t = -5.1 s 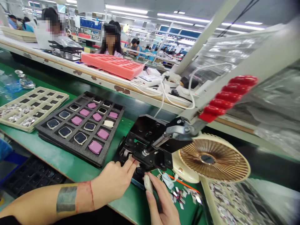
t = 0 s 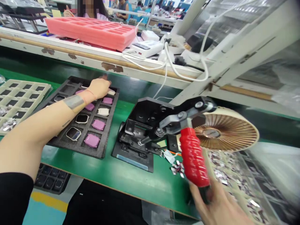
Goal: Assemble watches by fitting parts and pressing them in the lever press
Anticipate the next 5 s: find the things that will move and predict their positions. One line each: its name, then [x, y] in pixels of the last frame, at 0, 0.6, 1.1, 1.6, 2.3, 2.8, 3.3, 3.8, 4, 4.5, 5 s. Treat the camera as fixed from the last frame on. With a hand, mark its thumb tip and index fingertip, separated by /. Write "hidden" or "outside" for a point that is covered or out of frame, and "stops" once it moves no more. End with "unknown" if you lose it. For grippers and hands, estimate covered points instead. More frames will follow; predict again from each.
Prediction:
black tweezers: hidden [189, 193] [202, 203] [180, 195] [185, 207] [190, 202] [183, 199] outside [196, 188] [186, 189] [186, 189]
cream watch case: hidden hidden [157, 185] [140, 175] [136, 170] [148, 174] [150, 178] [159, 186] [165, 194] [161, 192] [162, 192]

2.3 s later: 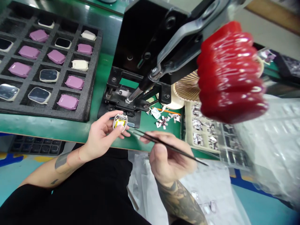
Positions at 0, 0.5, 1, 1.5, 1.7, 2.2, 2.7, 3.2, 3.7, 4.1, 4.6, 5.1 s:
black tweezers: [169, 146] [174, 142] [168, 141] outside [177, 132] [168, 133] stops
cream watch case: [120, 122] [118, 120] [121, 123] [121, 125] [126, 132] [127, 133] [128, 133] [128, 133] [131, 134] [132, 135] [125, 132] [124, 133]
small silver component: hidden hidden hidden hidden hidden hidden hidden [203, 105] [191, 121] [139, 137] hidden hidden
left hand: [125, 127]/[123, 113] [118, 119]/[120, 111] [116, 118]/[123, 113] [124, 127]/[122, 116] [130, 134]/[128, 126] [130, 136]/[128, 128] [131, 137]/[129, 129] [130, 136]/[129, 126] [133, 139]/[133, 135] [134, 138]/[135, 135] [129, 132]/[124, 136] [126, 137]/[124, 126]
right hand: [152, 144]/[159, 139] [167, 143]/[169, 139] [157, 141]/[158, 137] [276, 150]/[283, 145] [176, 142]/[168, 135] [202, 112]/[195, 111] [207, 112]/[201, 109] [207, 108]/[201, 105] [195, 122]/[201, 118] [140, 138]/[139, 137] [125, 138]/[128, 127] [266, 138]/[284, 128]

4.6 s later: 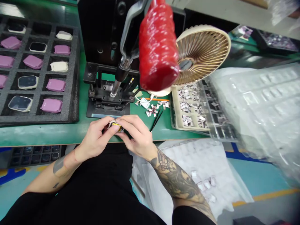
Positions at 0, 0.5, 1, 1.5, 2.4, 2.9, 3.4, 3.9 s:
cream watch case: [116, 126] [117, 127] hidden hidden [114, 116] [114, 118] [117, 121] [115, 125]
cream watch back cover: hidden hidden hidden [297, 102] [123, 117] [114, 117] [117, 120] [115, 125]
left hand: [119, 124]/[116, 130] [119, 130]/[116, 121] unknown
right hand: [117, 132]/[116, 120] [247, 109]/[261, 97] [246, 120]/[239, 112] [294, 103]/[284, 93] [126, 123]/[125, 116] [120, 123]/[120, 111] [129, 117]/[128, 111] unknown

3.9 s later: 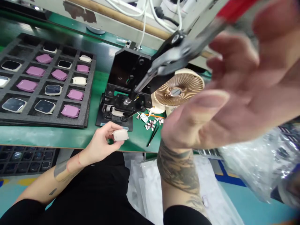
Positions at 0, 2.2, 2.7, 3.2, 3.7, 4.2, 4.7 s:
black tweezers: [153, 134] [153, 134] [153, 134] [171, 140] [150, 139] [159, 142] [187, 143]
cream watch case: [117, 112] [67, 54] [76, 57] stops
cream watch case: [64, 64] [64, 64] [84, 95] [109, 134] [125, 134] [124, 132] [123, 130]
left hand: [124, 143]/[123, 134] [70, 56]/[66, 51] unknown

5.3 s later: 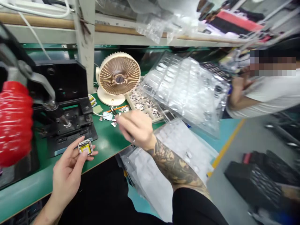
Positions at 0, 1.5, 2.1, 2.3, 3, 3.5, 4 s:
black tweezers: [120, 120] [121, 129] stops
cream watch case: [85, 148] [93, 152] [92, 151] [91, 152] [88, 151] [87, 143] [85, 144]
cream watch back cover: hidden hidden hidden hidden [174, 77] [142, 106] [80, 145]
left hand: [87, 150]/[84, 136] [94, 154]/[97, 152] [93, 153]/[92, 159] [91, 154]/[90, 162] [91, 156]/[91, 150] [87, 148]/[83, 135] [81, 149]/[80, 136]
right hand: [120, 120]/[116, 118] [95, 150]/[90, 151] [93, 160]/[86, 149] [91, 160]/[84, 151] [175, 79]/[171, 76] [144, 111]/[137, 98] [89, 149]/[75, 145]

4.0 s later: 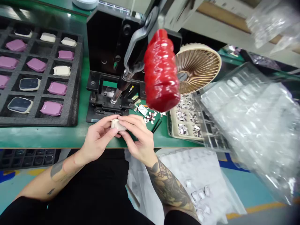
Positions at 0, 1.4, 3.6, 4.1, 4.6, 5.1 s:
press lever with red handle: [161, 72] hidden hidden [173, 69] stops
black tweezers: [156, 126] [156, 126] [156, 126] [156, 126] [177, 132] [149, 137]
cream watch case: hidden [109, 106] [41, 51] [43, 50] stops
cream watch case: [118, 125] [115, 137] hidden hidden hidden hidden
cream watch case: [30, 84] [30, 84] [30, 84] [62, 99] [92, 113] [121, 126]
cream watch back cover: hidden [109, 106] [41, 51] [43, 50] stops
cream watch back cover: [119, 124] [115, 136] hidden hidden hidden hidden
left hand: [118, 129]/[121, 116] [117, 144]/[118, 132] [43, 52]/[43, 46] unknown

